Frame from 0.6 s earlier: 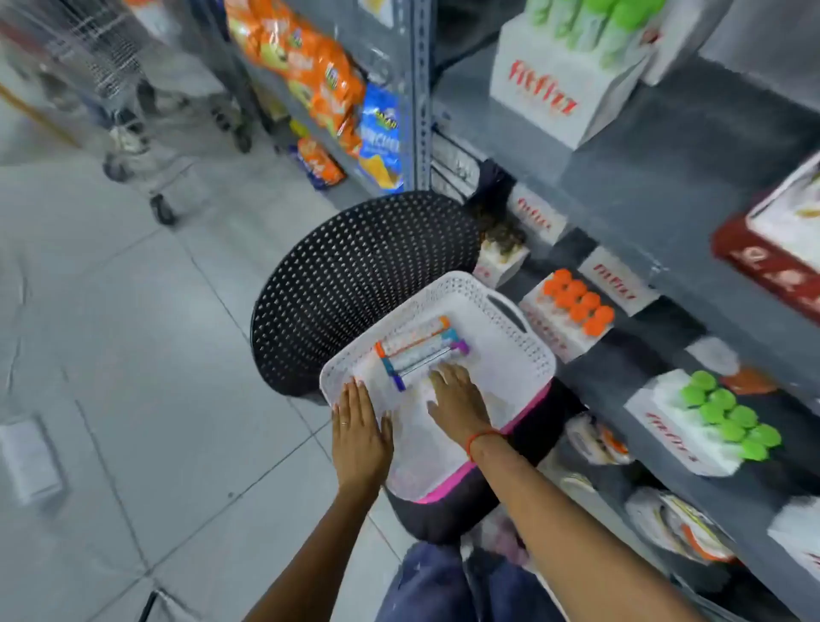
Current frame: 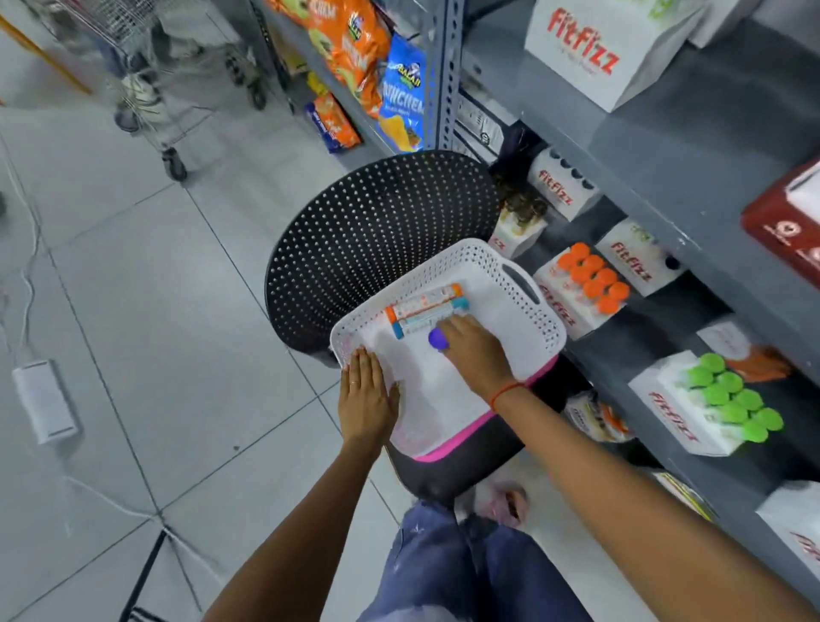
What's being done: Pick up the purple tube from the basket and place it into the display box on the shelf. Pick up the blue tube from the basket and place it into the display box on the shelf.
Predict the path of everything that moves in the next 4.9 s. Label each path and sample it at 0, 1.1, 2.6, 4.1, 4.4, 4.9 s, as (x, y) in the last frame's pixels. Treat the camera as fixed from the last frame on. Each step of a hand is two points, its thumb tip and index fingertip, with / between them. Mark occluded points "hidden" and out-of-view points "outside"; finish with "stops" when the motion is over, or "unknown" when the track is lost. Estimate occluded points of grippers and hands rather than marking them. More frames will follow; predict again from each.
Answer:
purple-capped tube: (442, 339) outside outside stops
blue-capped tube: (428, 318) (428, 318) (428, 318) (464, 312) (658, 296) outside
left hand: (392, 380)/(366, 362) outside/(759, 265) (813, 341)/(771, 264) (392, 366)/(356, 349) (521, 294)/(482, 264) (773, 278)/(702, 218)
right hand: (445, 355)/(442, 337) outside outside (458, 321)/(461, 298) (679, 293)/(707, 257) outside

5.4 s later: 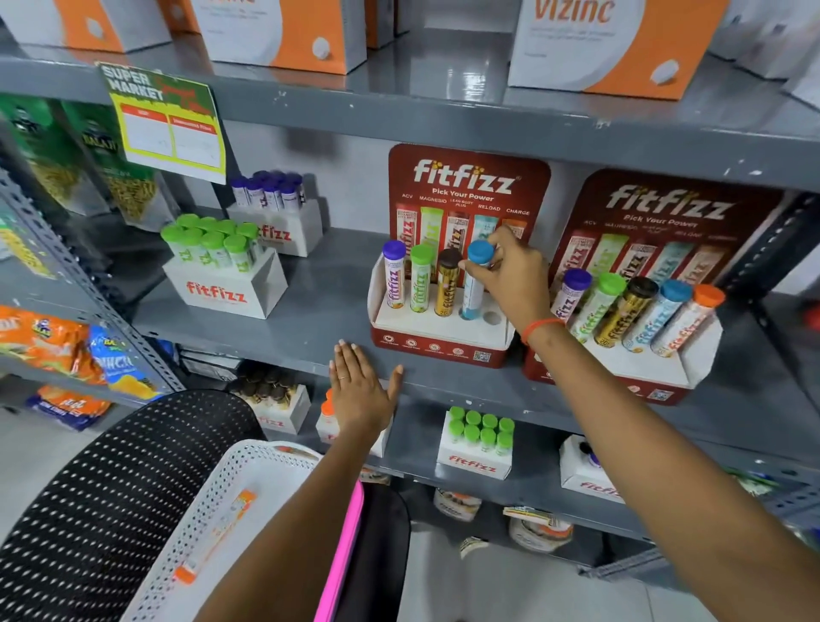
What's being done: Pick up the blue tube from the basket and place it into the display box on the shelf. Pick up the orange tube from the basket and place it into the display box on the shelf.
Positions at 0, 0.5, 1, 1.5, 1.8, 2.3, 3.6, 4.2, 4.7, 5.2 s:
orange-capped tube: (215, 536) (215, 536) (215, 536) (215, 536) (215, 536) (217, 532) (463, 326) (508, 284) (503, 292) (504, 290)
left hand: (399, 367)/(350, 343) (398, 367)/(352, 343) (399, 368)/(352, 342) (399, 367)/(352, 342) (308, 441)/(261, 420) outside (393, 377)/(357, 351) (417, 380)/(376, 346) stops
right hand: (463, 262)/(491, 247) (474, 278)/(477, 246) (469, 272)/(483, 241) (467, 262)/(493, 223) (322, 358)/(322, 336) (200, 577)/(189, 563) (445, 304)/(473, 303) (500, 255)/(534, 252) (499, 270)/(523, 270) (500, 276)/(514, 258)

